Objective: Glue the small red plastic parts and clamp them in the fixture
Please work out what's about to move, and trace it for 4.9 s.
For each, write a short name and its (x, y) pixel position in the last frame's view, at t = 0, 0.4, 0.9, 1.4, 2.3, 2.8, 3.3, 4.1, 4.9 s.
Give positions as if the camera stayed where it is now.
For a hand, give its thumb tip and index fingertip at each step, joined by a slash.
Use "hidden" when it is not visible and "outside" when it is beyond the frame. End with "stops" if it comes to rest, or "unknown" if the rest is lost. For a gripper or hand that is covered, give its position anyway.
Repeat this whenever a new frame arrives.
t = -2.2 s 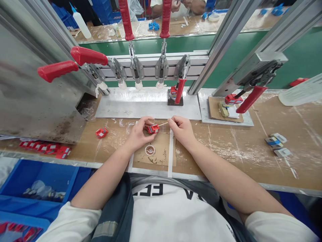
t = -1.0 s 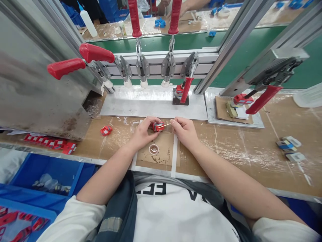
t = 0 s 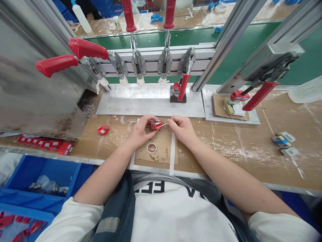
red plastic toy shell: (155, 124) (155, 124) (155, 126) (154, 124) (172, 122) (220, 145) (200, 150) (187, 163) (176, 115)
thin wooden glue stick: (163, 125) (165, 124) (165, 123) (160, 133) (153, 147) stops
blue and grey toy part: (280, 141) (280, 141) (280, 141) (280, 141) (296, 137) (301, 154) (256, 158) hidden (165, 116)
left hand: (157, 131)/(157, 121) (157, 130)/(156, 120) (158, 131)/(157, 121) (157, 130)/(155, 119) (160, 126)/(149, 111) (183, 141)/(178, 120) (185, 146)/(182, 121) (181, 134)/(186, 126) (180, 119)/(179, 108)
right hand: (167, 121)/(174, 129) (171, 120)/(177, 127) (171, 120)/(178, 128) (165, 130)/(175, 137) (284, 139)/(283, 137) (232, 140)/(218, 130) (210, 137)/(199, 127) (193, 150)/(194, 139) (185, 105)/(182, 102)

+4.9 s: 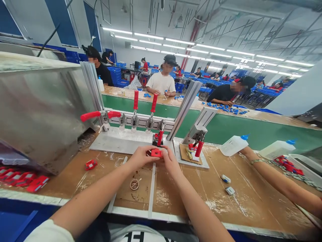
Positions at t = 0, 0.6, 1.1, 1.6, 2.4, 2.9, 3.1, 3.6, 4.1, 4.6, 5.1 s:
red plastic toy shell: (156, 153) (157, 141) (157, 137) stops
thin wooden glue stick: (136, 182) (136, 182) (136, 182) (136, 182) (136, 182) (136, 182) (136, 182) (136, 182) (142, 174) (147, 166) (151, 159)
red plastic toy shell: (91, 165) (91, 165) (91, 165) (91, 165) (91, 165) (91, 165) (91, 165) (92, 165) (143, 147) (144, 151) (144, 155)
red toggle clamp handle: (160, 138) (164, 136) (164, 130) (164, 128) (162, 136) stops
left hand: (159, 157)/(159, 150) (160, 145)/(159, 141) (160, 141)/(159, 137) (160, 140)/(159, 136) (161, 139)/(160, 135) (159, 142)/(159, 134) (158, 144)/(158, 135) (94, 168)/(92, 164) (148, 152)/(145, 147) (149, 156)/(145, 149) (150, 160)/(147, 154)
right hand: (162, 148)/(161, 147) (167, 142)/(169, 136) (163, 138)/(160, 134) (165, 134)/(162, 130) (161, 143)/(160, 144) (158, 147)/(157, 149) (156, 146)/(155, 148) (149, 155)/(151, 157) (134, 180)/(141, 183) (136, 180)/(144, 184) (153, 154)/(158, 161)

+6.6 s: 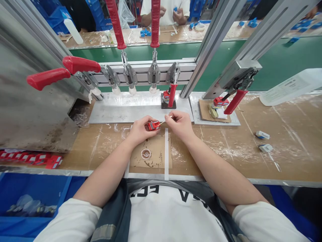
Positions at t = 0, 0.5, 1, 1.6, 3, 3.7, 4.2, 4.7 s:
thin wooden glue stick: (162, 123) (161, 122) (160, 123) hidden hidden hidden (149, 153) (149, 153)
red plastic toy shell: (153, 125) (155, 128) (156, 127) (154, 127) (145, 118) (198, 143) (211, 146) (230, 180)
blue and grey toy part: (262, 135) (262, 135) (262, 135) (262, 135) (262, 135) (263, 129) (244, 143) (240, 164)
left hand: (159, 132)/(156, 124) (160, 134)/(157, 127) (160, 135)/(156, 128) (160, 133)/(156, 127) (154, 123)/(148, 117) (207, 152)/(197, 136) (221, 156)/(210, 143) (226, 158)/(208, 176)
right hand: (166, 117)/(172, 123) (165, 117)/(172, 124) (164, 118)/(171, 127) (147, 152)/(159, 153) (142, 151)/(151, 151) (258, 131)/(259, 130) (244, 143)/(230, 137) (266, 170)/(217, 154)

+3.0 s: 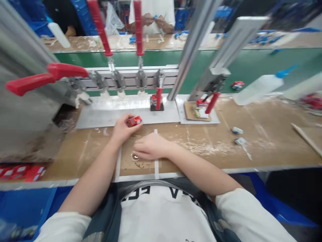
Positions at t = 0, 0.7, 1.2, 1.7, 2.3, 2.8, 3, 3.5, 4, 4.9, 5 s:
red plastic toy shell: (134, 121) (179, 139) (190, 141) (202, 166) (198, 165) (197, 164) (198, 157) (219, 131) (209, 117) (199, 100) (201, 99)
blue and grey toy part: (237, 130) (238, 125) (228, 139) (223, 159) (216, 159) (218, 163) (217, 154) hidden hidden hidden hidden
red toggle clamp handle: (212, 103) (212, 103) (212, 103) (212, 103) (212, 103) (212, 103) (212, 103) (212, 103) (212, 103) (253, 74) (252, 75)
left hand: (143, 125)/(137, 119) (190, 148)/(181, 135) (202, 150)/(193, 140) (202, 150)/(191, 169) (204, 151)/(188, 161) (204, 149)/(189, 159) (205, 140)/(188, 154) (213, 141)/(210, 128) (212, 123)/(214, 116) (202, 104)/(199, 98) (203, 104)/(200, 98)
right hand: (132, 152)/(141, 152) (233, 127)/(234, 126) (219, 138)/(208, 134) (232, 157)/(197, 148) (212, 149)/(182, 141) (212, 154)/(191, 142) (211, 152)/(191, 132) (217, 129)/(201, 128) (211, 116)/(197, 126) (288, 74)/(264, 62) (285, 73)/(254, 70)

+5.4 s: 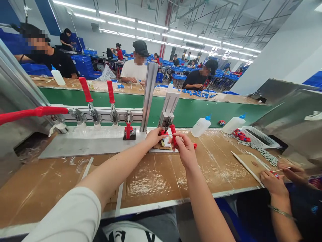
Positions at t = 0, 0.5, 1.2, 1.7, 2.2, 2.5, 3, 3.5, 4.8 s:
assembled red toy car: (194, 146) (194, 146) (194, 146) (194, 146) (194, 146) (194, 146) (194, 146) (194, 146) (188, 141)
red toggle clamp handle: (173, 130) (171, 134) (175, 133) (173, 132) (171, 134) (171, 134) (169, 131) (171, 127) (170, 142)
right hand: (177, 137)/(173, 136) (170, 145)/(166, 145) (179, 137)/(172, 136) (177, 139)/(172, 137) (171, 146)/(166, 145) (169, 145)/(166, 146) (167, 140)/(166, 129) (168, 128)/(172, 124) (188, 143)/(189, 140)

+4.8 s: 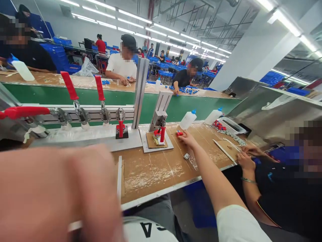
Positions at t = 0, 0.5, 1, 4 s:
blue and grey toy part: (187, 156) (185, 158) (129, 154) hidden
right hand: (178, 136)/(179, 134) (182, 158)/(183, 156) (128, 156)/(127, 153) (128, 159)/(126, 158)

